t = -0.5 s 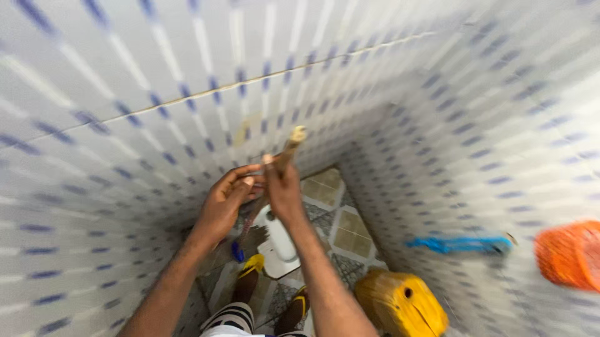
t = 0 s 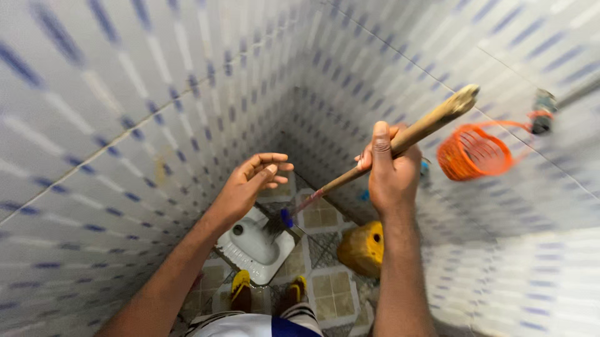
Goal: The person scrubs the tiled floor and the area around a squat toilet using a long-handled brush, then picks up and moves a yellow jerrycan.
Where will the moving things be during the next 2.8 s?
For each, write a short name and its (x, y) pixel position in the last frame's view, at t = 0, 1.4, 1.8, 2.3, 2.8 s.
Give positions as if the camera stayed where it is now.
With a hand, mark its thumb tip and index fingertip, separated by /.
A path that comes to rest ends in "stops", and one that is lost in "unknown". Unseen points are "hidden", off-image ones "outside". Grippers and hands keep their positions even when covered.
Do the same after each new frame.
long wooden-handled brush with blue head: (366, 165) (366, 233) (352, 237) (352, 236) (355, 231)
left hand: (273, 167)/(283, 160) (320, 166)/(327, 163) (316, 160)/(328, 159) stops
right hand: (379, 132)/(374, 146) (404, 222)/(394, 235) (401, 236)/(390, 243) (403, 238)/(390, 240) (404, 231)/(391, 239)

